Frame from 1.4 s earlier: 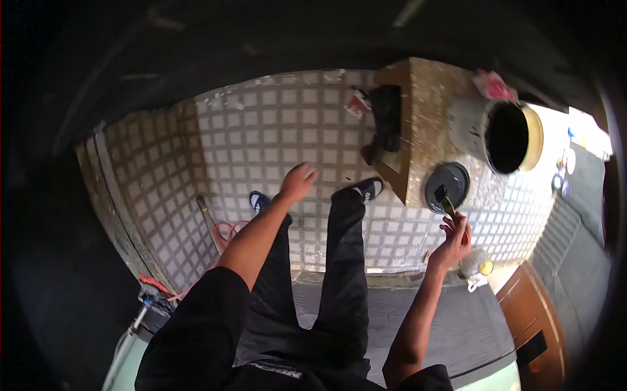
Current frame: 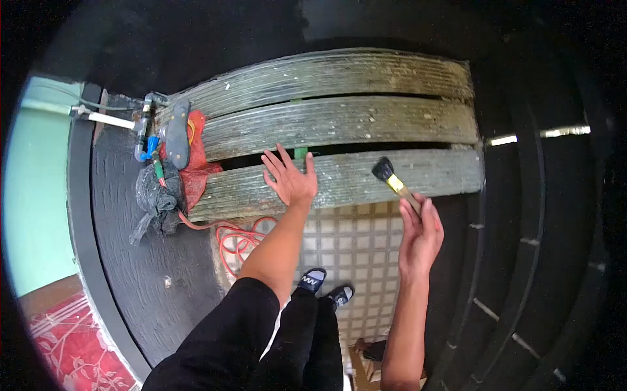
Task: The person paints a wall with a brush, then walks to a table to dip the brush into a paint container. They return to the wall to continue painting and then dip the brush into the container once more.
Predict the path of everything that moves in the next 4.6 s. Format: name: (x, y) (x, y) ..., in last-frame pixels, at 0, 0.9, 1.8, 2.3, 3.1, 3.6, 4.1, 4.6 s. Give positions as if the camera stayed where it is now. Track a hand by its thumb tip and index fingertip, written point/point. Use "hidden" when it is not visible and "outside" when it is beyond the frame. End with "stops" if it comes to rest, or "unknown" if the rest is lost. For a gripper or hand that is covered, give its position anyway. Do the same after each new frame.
paintbrush with red-tipped handle: (402, 190) (309, 33) (312, 52) (325, 8) (325, 17) (302, 56) (337, 18) (339, 30)
right hand: (430, 202)/(417, 195) (318, 62)/(305, 45) (315, 69)/(309, 59) (325, 29)/(317, 18) (325, 31)/(321, 24) (306, 66)/(300, 60) (337, 40)/(330, 29) (341, 44)/(336, 35)

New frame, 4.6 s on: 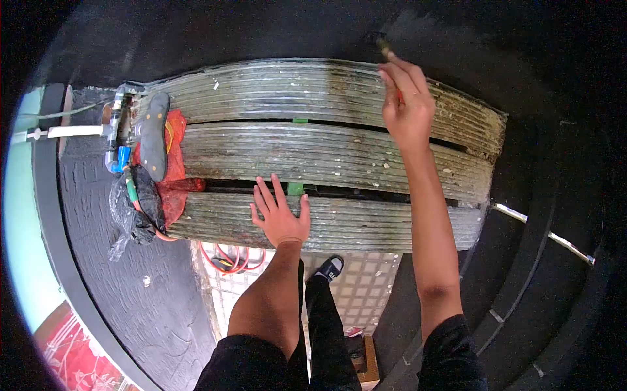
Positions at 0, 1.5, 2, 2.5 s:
paintbrush with red-tipped handle: (389, 59) (389, 75) (432, 53) (426, 62)
right hand: (385, 79)/(382, 66) (394, 74)/(393, 72) (428, 70)/(426, 62) (429, 70)/(429, 62)

